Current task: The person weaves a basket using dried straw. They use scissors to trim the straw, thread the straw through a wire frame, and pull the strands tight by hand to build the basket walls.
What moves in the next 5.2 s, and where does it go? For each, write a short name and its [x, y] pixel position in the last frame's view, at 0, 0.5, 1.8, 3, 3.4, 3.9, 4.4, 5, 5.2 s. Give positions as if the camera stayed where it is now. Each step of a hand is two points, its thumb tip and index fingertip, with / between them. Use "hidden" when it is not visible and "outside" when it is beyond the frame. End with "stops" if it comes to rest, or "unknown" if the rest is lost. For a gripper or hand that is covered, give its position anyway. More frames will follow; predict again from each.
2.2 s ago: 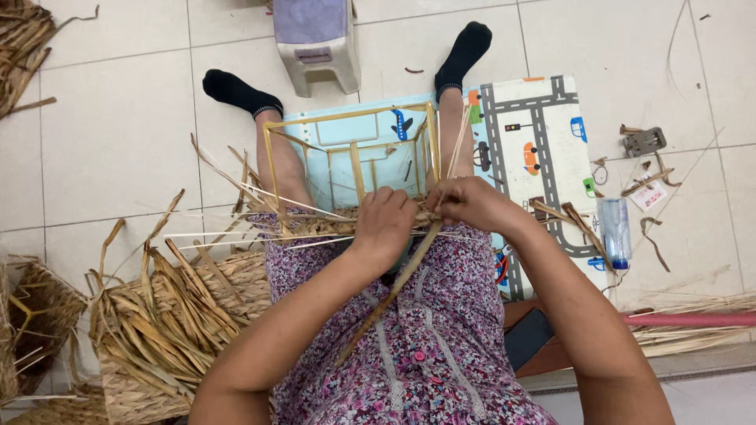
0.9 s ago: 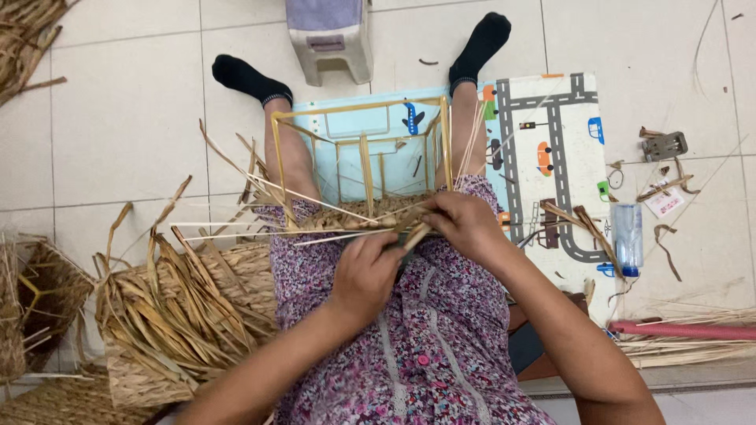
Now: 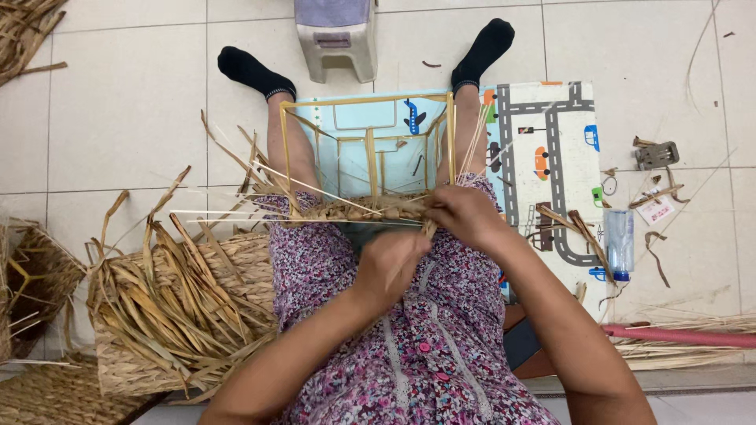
yellow wire basket frame with partly woven straw wall: [369, 161] [372, 163] [370, 164] [374, 165] [370, 164] [377, 167] [371, 166] [384, 161] [389, 161]
short dried straw weaving strand: [429, 231] [406, 277] [395, 216] [425, 255] [403, 244] [382, 299] [409, 286] [418, 269] [423, 270]
left hand: [422, 247]/[424, 244] [408, 217]/[409, 210] [377, 240]/[381, 228] [422, 234]/[431, 238] [400, 260]/[397, 246] [405, 245]/[418, 249] [387, 226]/[385, 221] [293, 250]/[302, 259] [180, 299]/[184, 295]
right hand: [429, 215]/[430, 209] [429, 214]/[431, 212] [408, 219]/[411, 212] [420, 225]/[421, 214] [404, 224]/[407, 215] [409, 231]/[408, 223] [408, 225]/[404, 220] [428, 201]/[427, 197] [435, 203]/[437, 194]

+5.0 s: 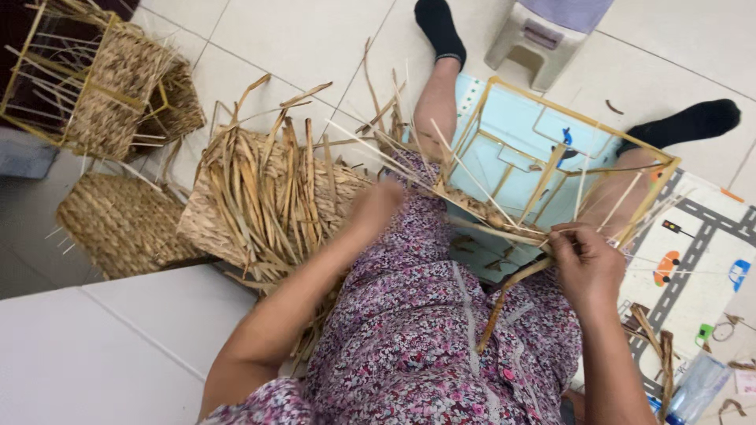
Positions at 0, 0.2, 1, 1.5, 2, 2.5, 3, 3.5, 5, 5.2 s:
short dried straw weaving strand: [506, 289] [508, 293] [507, 288] [486, 292] [480, 295] [480, 295] [520, 302] [521, 293] hidden hidden
long flat dried straw strand: hidden hidden [267, 205] [184, 138] [510, 236] [410, 228] [401, 233] [378, 227] [353, 228] [356, 224]
left hand: [387, 202]/[388, 214] [267, 185]/[271, 185] [275, 211]/[270, 210] [217, 142]/[208, 147] [328, 201]/[332, 202] [370, 237]/[369, 189] [507, 273]/[511, 265] [521, 248]/[520, 245] [510, 234]/[511, 227] [496, 238]/[502, 230]
right hand: [557, 235]/[558, 230] [562, 240]/[568, 233] [547, 289]/[543, 293] [503, 294]/[492, 275] [647, 282]/[625, 284] [486, 286]/[475, 272] [510, 295]/[515, 280] [540, 273]/[546, 263] [529, 243]/[542, 236] [524, 238]/[528, 235]

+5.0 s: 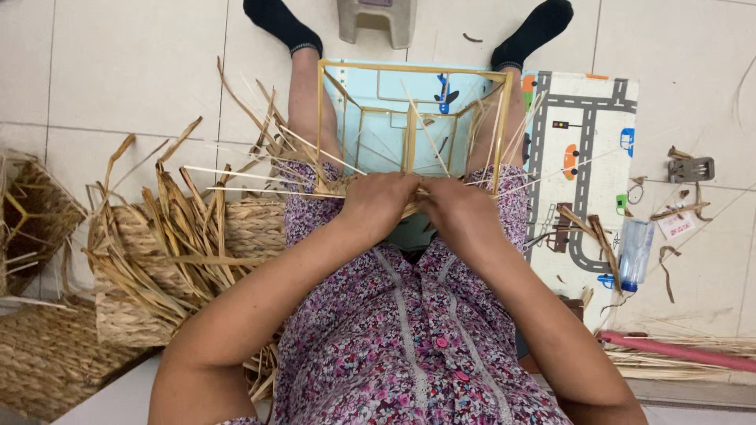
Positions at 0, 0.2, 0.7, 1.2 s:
long flat dried straw strand: [254, 262] [252, 258] [262, 268] [403, 228]
left hand: [408, 197]/[407, 190] [391, 209]/[393, 199] [405, 193]/[401, 191] [412, 195]/[406, 193]

